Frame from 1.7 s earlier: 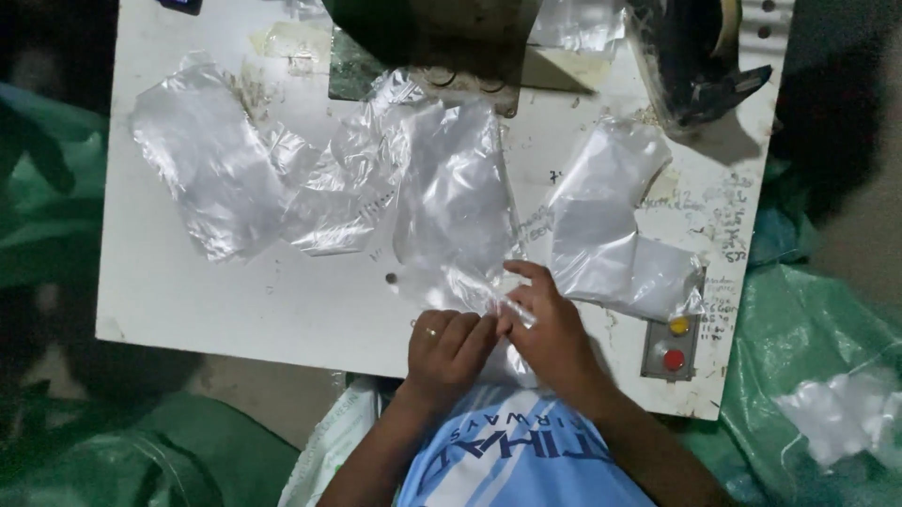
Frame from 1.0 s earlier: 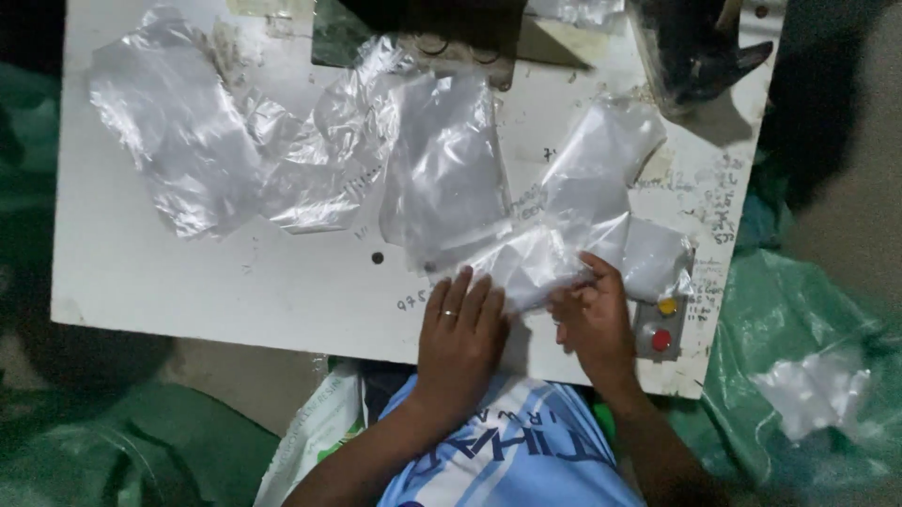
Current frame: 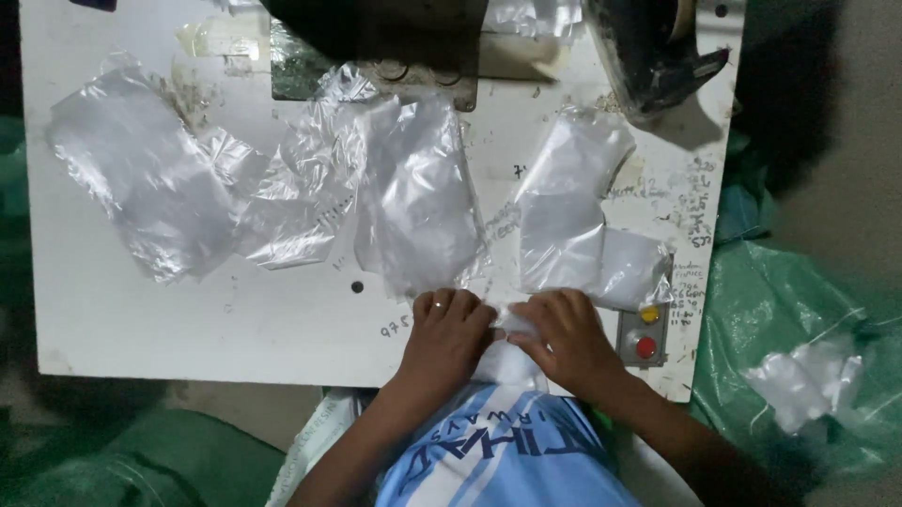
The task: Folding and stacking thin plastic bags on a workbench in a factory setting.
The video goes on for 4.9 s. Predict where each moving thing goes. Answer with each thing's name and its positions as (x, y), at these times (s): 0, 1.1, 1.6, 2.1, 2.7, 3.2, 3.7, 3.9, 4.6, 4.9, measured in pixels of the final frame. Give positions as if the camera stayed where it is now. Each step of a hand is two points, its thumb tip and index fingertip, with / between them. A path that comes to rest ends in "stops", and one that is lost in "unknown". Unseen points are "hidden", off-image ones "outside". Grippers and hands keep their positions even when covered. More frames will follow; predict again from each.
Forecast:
folded packet of clear plastic bags: (505, 345) (513, 342) (512, 342) (509, 302) (524, 297) (522, 281) (542, 140) (507, 96) stops
stack of clear plastic bags: (417, 190) (417, 190) (417, 190) (417, 190) (417, 190) (417, 190) (417, 190) (407, 200) (477, 319) (476, 355)
left hand: (501, 333)/(489, 315) (502, 331)/(498, 322) (499, 316)/(486, 314) (516, 340)/(513, 336) (545, 331)/(542, 339) (555, 326)/(553, 328) (376, 222)/(353, 216) (367, 198)/(291, 186) (438, 347)/(441, 313) (446, 373)/(413, 412)
right hand: (512, 346)/(515, 306) (523, 333)/(527, 311) (521, 321)/(527, 311) (714, 31)/(729, 47) (710, 122)/(727, 150) (575, 309)/(572, 333) (525, 182)/(541, 154) (445, 224)/(472, 166) (487, 360)/(501, 277) (509, 360)/(512, 298)

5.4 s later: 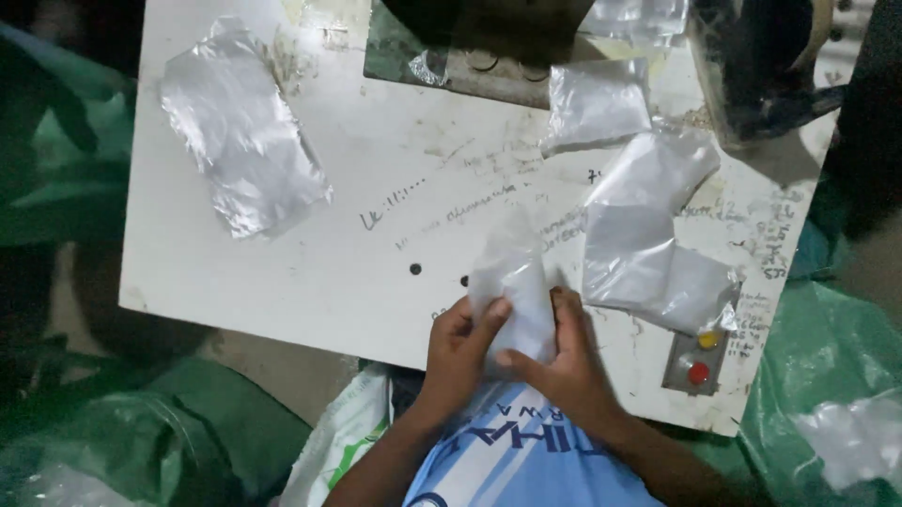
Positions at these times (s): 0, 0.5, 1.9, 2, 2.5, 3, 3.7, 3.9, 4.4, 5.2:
stack of clear plastic bags: (513, 299) (566, 290) (500, 321) (511, 310) (514, 282) (523, 281) (498, 301) (509, 324) (511, 342) (507, 348)
single clear plastic bag: hidden (233, 129) (461, 275) (472, 258) (479, 245) hidden hidden hidden hidden hidden
left hand: (509, 311)/(509, 307) (284, 180)/(264, 180) (514, 283)/(505, 294) (513, 284)/(508, 290) (505, 259)/(505, 256) (538, 307)/(526, 283) (499, 279)/(494, 265) (506, 307)/(508, 299) (496, 325)/(493, 317) (496, 320)/(482, 308)
right hand: (510, 347)/(537, 286) (544, 309)/(559, 264) (515, 329)/(508, 302) (514, 318)/(514, 276) (530, 290)/(527, 260) (555, 309)/(550, 288) (503, 346)/(490, 311) (519, 341)/(531, 287) (520, 327)/(523, 314) (515, 320)/(513, 310)

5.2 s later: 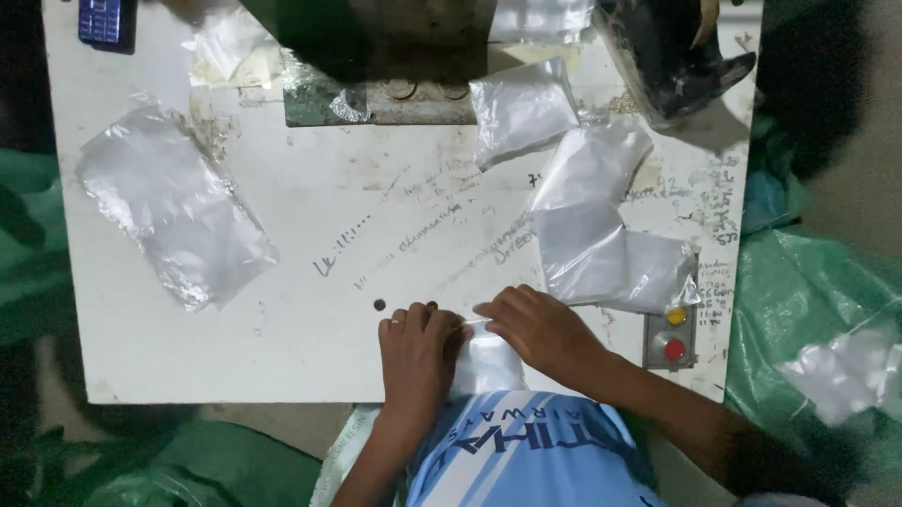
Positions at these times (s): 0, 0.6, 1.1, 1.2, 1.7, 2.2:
stack of clear plastic bags: (486, 358) (450, 302) (493, 290) (489, 279) (543, 177) (520, 132)
folded packet of clear plastic bags: (581, 253) (581, 253) (581, 253) (581, 253) (581, 253) (535, 285)
left hand: (470, 333)/(454, 324) (461, 335)/(451, 339) (521, 334)/(519, 333) (523, 328)/(520, 324) (451, 275)/(452, 263) (520, 270)/(514, 239)
right hand: (486, 332)/(484, 320) (720, 44)/(726, 78) (571, 270)/(577, 285) (532, 299)/(549, 324) (552, 209)/(562, 205) (536, 276)/(558, 241)

